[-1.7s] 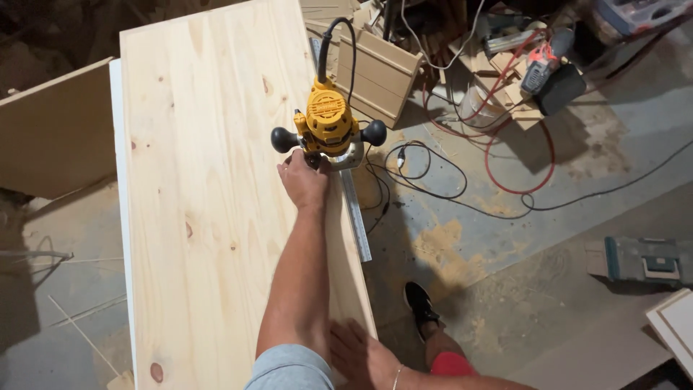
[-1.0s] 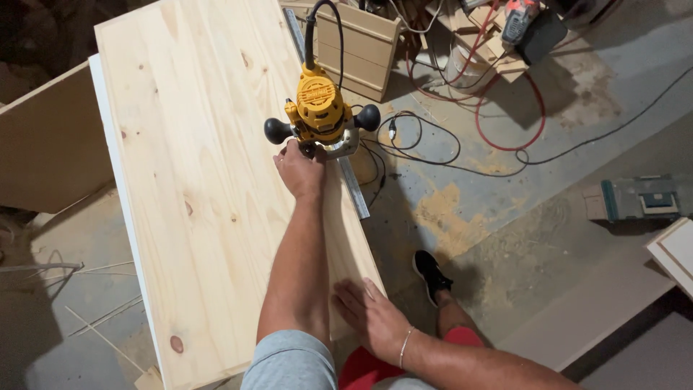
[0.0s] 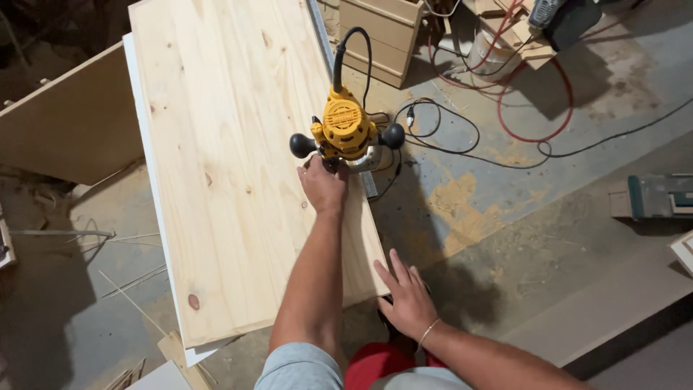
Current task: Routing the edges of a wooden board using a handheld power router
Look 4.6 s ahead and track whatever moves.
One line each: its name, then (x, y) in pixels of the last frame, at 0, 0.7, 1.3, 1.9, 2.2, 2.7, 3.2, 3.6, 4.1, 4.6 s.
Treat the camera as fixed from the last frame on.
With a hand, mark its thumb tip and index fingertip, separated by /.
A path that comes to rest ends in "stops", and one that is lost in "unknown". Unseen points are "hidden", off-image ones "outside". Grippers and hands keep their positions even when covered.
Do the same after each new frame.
yellow handheld power router: (345, 129) (353, 154) (357, 170) (367, 187) (370, 196) (376, 216) (381, 228) (386, 236) (391, 243) (399, 268)
left hand: (341, 164)/(327, 165) (346, 189)/(333, 189) (350, 208)/(337, 207) (355, 224)/(344, 224) (359, 234)/(347, 233) (364, 251)/(352, 251) (366, 265)/(356, 260) (368, 271)/(359, 265) (376, 311)/(360, 269) (373, 298)/(367, 288)
right hand: (382, 301)/(376, 263) (375, 291)/(370, 288) (370, 289)/(373, 302) (358, 299)/(354, 306) (361, 292)/(352, 302) (362, 292)/(360, 297) (414, 278)/(432, 271) (412, 261)/(416, 243) (417, 274)/(427, 258) (423, 298)/(427, 280)

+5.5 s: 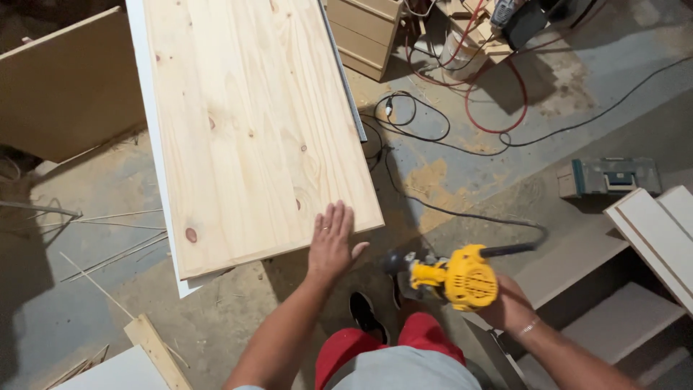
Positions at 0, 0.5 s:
yellow handheld power router: (455, 280) (513, 251)
large knotty pine board: (254, 119) (270, 101)
left hand: (369, 246)/(353, 209) (388, 222)/(383, 201)
right hand: (475, 264)/(451, 265) (502, 281)/(508, 249)

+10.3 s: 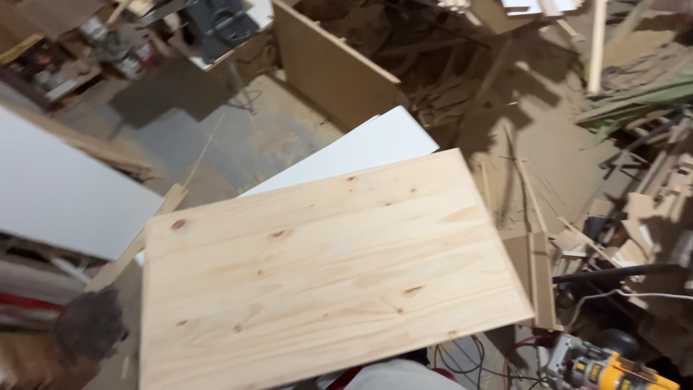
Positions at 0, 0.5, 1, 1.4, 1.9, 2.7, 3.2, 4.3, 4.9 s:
yellow handheld power router: hidden hidden outside outside outside (593, 358) (583, 360) outside (586, 313)
large knotty pine board: hidden hidden (279, 245) (279, 245) (281, 245) (295, 262) (276, 259) (323, 257) (299, 238)

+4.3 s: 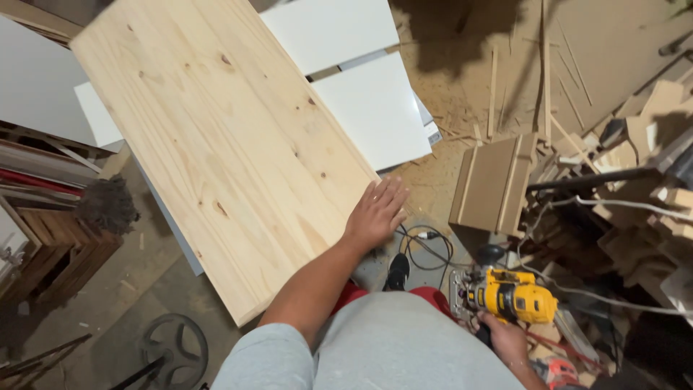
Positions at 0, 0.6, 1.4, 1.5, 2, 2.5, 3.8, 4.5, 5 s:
yellow handheld power router: (507, 299) (503, 217) (404, 112) (410, 122) (425, 121) (410, 125) (408, 148) (422, 164) (484, 235)
large knotty pine board: (227, 146) (207, 124) stops
long narrow white panel: (330, 30) (330, 30) (330, 30) (330, 30) (330, 30) (362, 26) outside (336, 28) (318, 33)
left hand: (406, 214)/(405, 191) (255, 235)/(223, 222) (135, 166)/(141, 172) (119, 148)/(126, 159) (112, 153)/(115, 151) (109, 142)/(117, 145) (93, 163)/(109, 174) (115, 173)/(90, 178) (270, 226)/(254, 191)
right hand: (480, 313)/(484, 324) (469, 242)/(467, 241) (391, 132)/(389, 137) (399, 143)/(397, 148) (402, 139)/(400, 141) (390, 137)/(384, 139) (395, 163)/(388, 170) (400, 177)/(398, 180) (447, 244)/(443, 248)

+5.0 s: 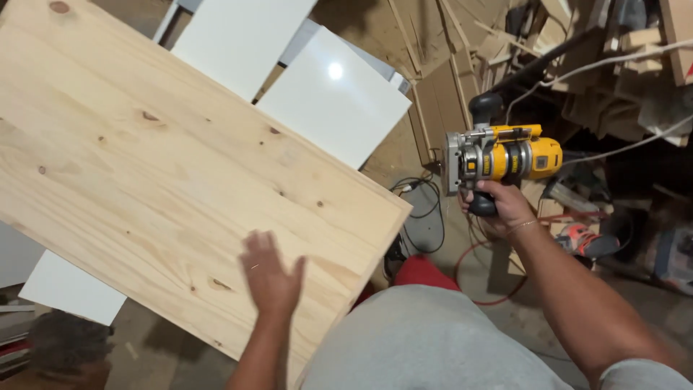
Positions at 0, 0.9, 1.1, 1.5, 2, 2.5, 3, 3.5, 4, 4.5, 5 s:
yellow handheld power router: (505, 159) (532, 211) (530, 206) (519, 205) (481, 246) (409, 296) (396, 307) (396, 299) (417, 295) (451, 226) (446, 208)
large knotty pine board: (168, 190) (183, 181) (176, 181) stops
left hand: (302, 259)/(267, 234) (405, 208)/(406, 203) (394, 191)/(384, 177) (417, 258)/(414, 222) (362, 261)/(359, 253) (339, 291)/(329, 265) (381, 350)/(387, 298) (377, 339)/(390, 295) (403, 343)/(413, 291) (437, 269)/(446, 214) (438, 251)/(442, 199)
right hand: (475, 184)/(472, 190) (502, 233)/(503, 237) (508, 228)/(505, 234) (490, 234)/(493, 234) (459, 278)/(471, 260) (404, 329)/(414, 308) (388, 319)/(406, 296) (387, 310)/(405, 291) (443, 284)/(424, 272) (433, 250)/(460, 239) (438, 230)/(461, 218)

